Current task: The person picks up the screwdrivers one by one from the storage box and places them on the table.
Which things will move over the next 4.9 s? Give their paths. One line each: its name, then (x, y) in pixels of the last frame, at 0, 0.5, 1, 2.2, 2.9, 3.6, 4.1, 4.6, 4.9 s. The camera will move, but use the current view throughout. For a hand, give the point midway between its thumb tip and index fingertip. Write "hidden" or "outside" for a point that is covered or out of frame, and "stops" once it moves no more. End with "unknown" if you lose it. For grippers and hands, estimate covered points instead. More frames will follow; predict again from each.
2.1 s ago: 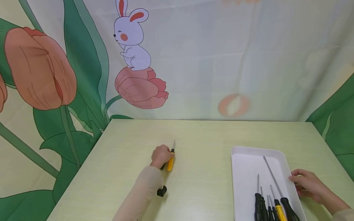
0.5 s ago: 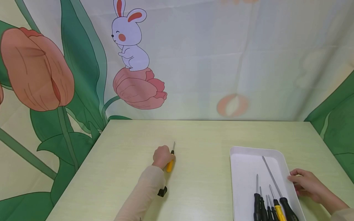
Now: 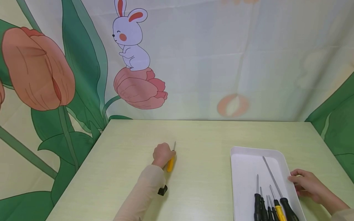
left hand: (169, 149) (173, 147) (180, 147) (197, 153) (205, 158) (215, 164) (224, 171) (232, 177) (236, 180)

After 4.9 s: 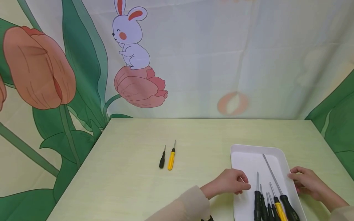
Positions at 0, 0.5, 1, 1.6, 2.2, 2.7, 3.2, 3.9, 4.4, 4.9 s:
medium black-handled screwdriver: (258, 197) (258, 197) (258, 197) (258, 197) (258, 198) (258, 197) (259, 192) (255, 183) (245, 177) (238, 174)
left hand: (236, 178) (242, 183) (242, 188) (244, 190) (244, 190) (245, 190) (247, 186) (243, 178) (234, 172) (226, 168)

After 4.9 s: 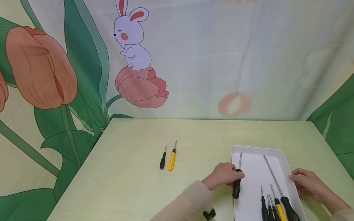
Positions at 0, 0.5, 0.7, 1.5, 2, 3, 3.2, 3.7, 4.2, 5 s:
medium black-handled screwdriver: (238, 176) (229, 172) (227, 170) (214, 166) (205, 162) (193, 154) (191, 153) (187, 153) (185, 154) (183, 154)
left hand: (227, 170) (220, 166) (218, 165) (206, 162) (199, 158) (187, 151) (185, 150) (181, 151) (179, 151) (177, 150)

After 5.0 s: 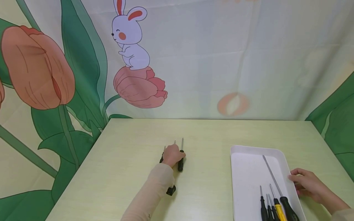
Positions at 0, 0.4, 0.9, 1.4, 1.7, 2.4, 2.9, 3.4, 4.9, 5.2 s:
left hand: (176, 150) (176, 151) (176, 150) (176, 147) (181, 148) (195, 154) (204, 157) (213, 164) (240, 183) (243, 186)

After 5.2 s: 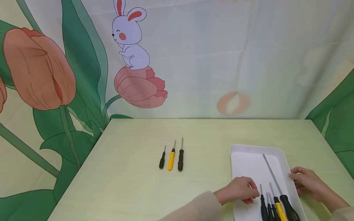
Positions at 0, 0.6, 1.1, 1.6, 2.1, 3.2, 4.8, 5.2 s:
short black-handled screwdriver: (263, 203) (263, 203) (264, 203) (262, 202) (262, 203) (260, 195) (238, 167) (231, 164)
left hand: (244, 184) (247, 190) (248, 193) (249, 193) (249, 193) (248, 186) (226, 162) (220, 159)

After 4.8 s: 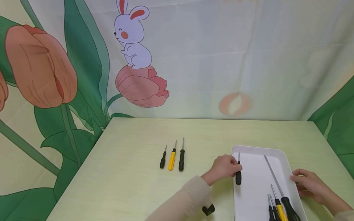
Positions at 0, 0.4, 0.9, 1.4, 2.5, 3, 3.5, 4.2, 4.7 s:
short black-handled screwdriver: (239, 168) (232, 165) (221, 161) (213, 157) (200, 153) (196, 154) (194, 156) stops
left hand: (227, 163) (221, 160) (212, 157) (205, 152) (193, 149) (189, 150) (187, 151) stops

